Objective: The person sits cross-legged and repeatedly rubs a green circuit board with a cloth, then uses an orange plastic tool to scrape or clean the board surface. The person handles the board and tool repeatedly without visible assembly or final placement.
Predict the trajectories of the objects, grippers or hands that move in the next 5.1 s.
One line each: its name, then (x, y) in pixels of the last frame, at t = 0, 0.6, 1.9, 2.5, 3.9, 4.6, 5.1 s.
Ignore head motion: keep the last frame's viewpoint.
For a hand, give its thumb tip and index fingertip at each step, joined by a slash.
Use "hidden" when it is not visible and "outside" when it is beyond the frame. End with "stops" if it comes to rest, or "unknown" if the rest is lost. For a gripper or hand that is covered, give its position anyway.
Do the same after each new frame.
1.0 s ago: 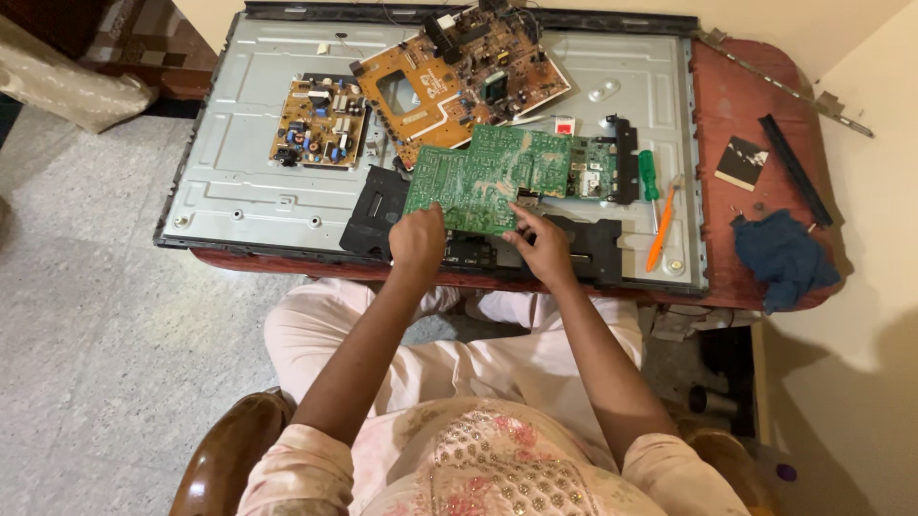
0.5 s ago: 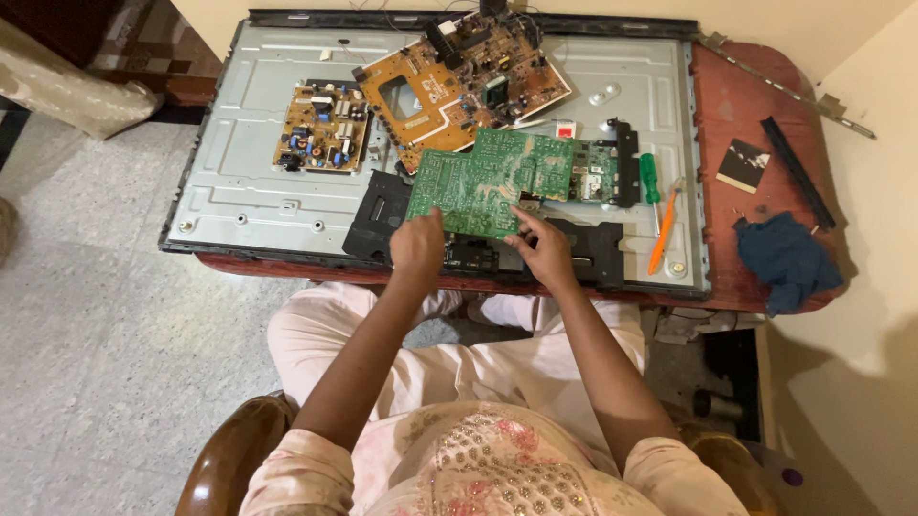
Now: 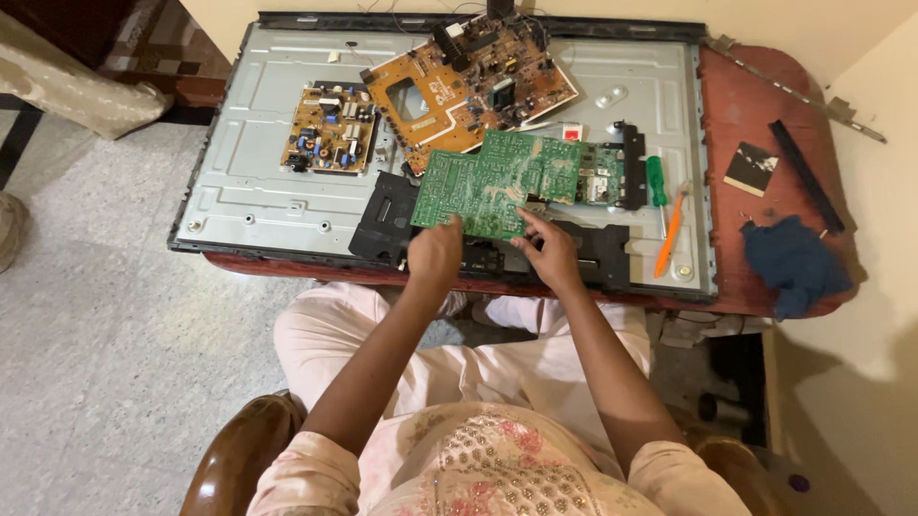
small white cleaning tool: hidden hidden hidden hidden (444, 244) (473, 215) hidden
left hand: (450, 231)/(450, 229) (444, 223)/(447, 225) (445, 216)/(446, 217) (443, 219)/(445, 221) (437, 258)/(436, 244) (461, 220)/(466, 217) (454, 219)/(459, 217)

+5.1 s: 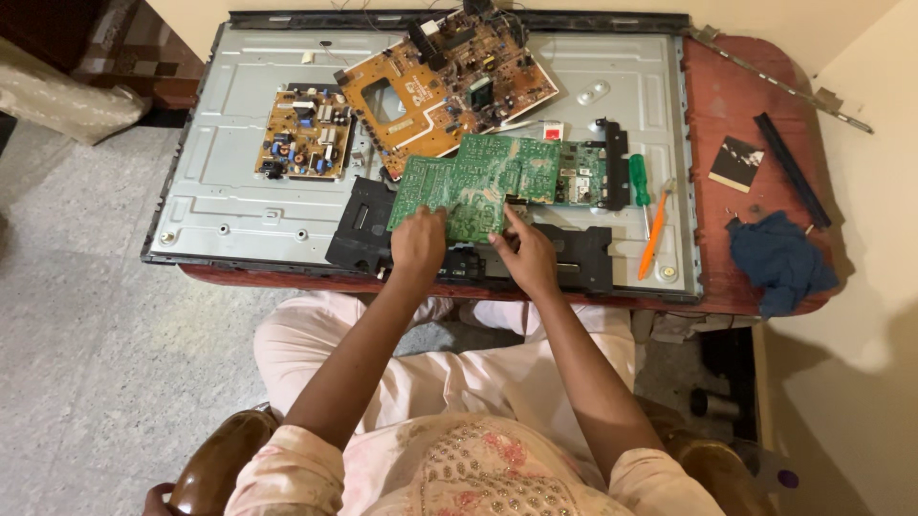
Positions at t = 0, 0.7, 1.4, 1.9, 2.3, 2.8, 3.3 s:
left hand: (432, 222)/(438, 220) (442, 226)/(443, 230) (439, 231)/(442, 236) (443, 236)/(441, 237) (446, 233)/(446, 237) (444, 227)/(443, 229) (435, 217)/(437, 221)

